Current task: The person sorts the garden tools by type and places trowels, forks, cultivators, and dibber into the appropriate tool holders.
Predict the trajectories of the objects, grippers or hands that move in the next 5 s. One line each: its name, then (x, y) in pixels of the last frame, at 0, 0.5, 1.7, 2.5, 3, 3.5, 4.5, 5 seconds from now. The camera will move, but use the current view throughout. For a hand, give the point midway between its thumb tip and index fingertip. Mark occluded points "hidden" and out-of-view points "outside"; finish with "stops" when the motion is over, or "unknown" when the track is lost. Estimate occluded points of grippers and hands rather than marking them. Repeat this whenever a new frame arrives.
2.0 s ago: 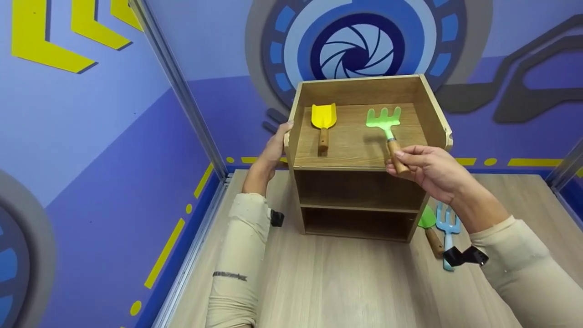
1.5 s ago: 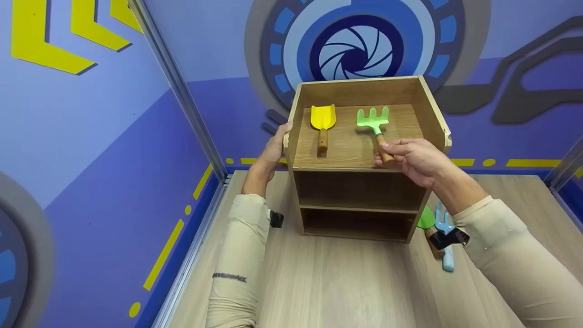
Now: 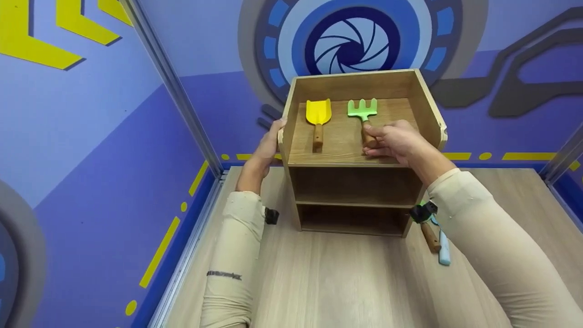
right hand: (367, 134) (365, 131) (360, 128) (360, 128) (361, 128) (363, 128) (373, 122) (373, 126)

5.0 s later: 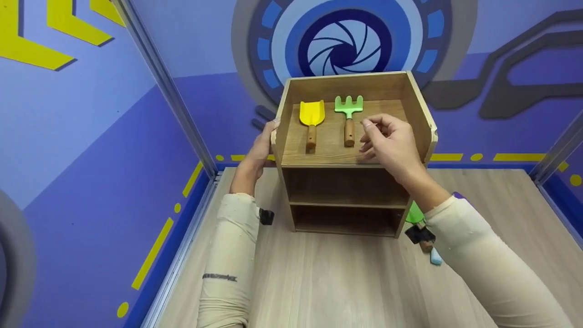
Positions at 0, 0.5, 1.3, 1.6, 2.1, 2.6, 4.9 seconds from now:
right hand: (364, 127) (401, 125) (484, 153) (488, 171) (496, 209) (494, 233) unknown

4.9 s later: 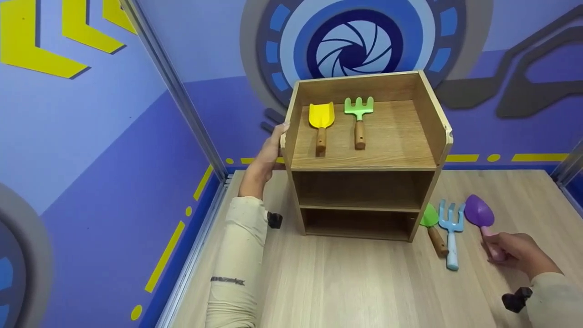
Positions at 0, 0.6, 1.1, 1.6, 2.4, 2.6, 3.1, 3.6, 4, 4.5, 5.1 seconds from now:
purple trowel with pink handle: hidden hidden (486, 230) (487, 230) (484, 220) (482, 214) (477, 194) (472, 181) (468, 169) (468, 153) (476, 139)

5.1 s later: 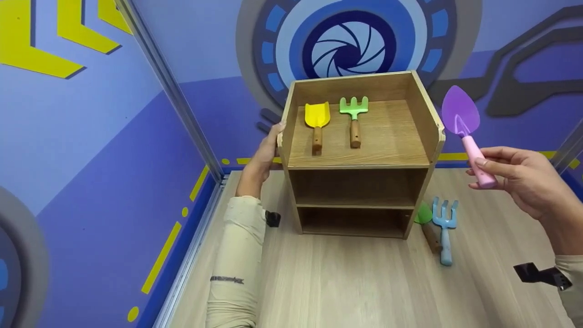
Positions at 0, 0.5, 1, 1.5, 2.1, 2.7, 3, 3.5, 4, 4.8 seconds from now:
purple trowel with pink handle: (467, 137) (463, 127) (427, 137) (403, 138) (392, 135) (394, 138) (393, 136) (392, 131) (392, 127) (387, 124)
right hand: (476, 164) (472, 157) (437, 164) (407, 161) (392, 151) (392, 146) (389, 145) (391, 141) (390, 137) (392, 136)

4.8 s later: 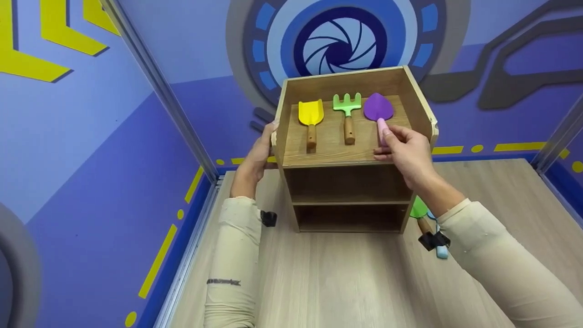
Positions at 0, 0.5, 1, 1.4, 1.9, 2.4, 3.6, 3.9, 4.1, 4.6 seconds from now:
right hand: (385, 132) (386, 133) (390, 136) (400, 142) (450, 137) (457, 164) (454, 229) (449, 230) (449, 230) (442, 234)

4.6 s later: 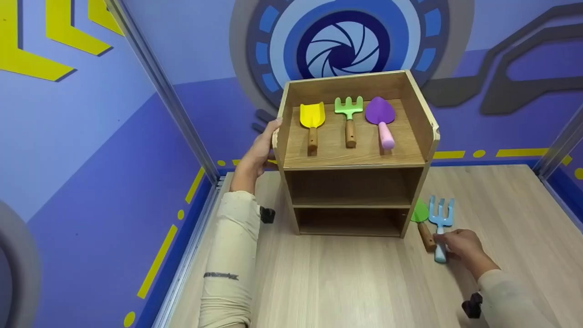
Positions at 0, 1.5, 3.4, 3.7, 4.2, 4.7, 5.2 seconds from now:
light blue hand cultivator: (440, 229) (441, 228) (441, 227) (439, 224) (441, 223) (427, 224) (403, 221)
right hand: (442, 239) (444, 240) (447, 242) (446, 242) (447, 241) (435, 243) (413, 239)

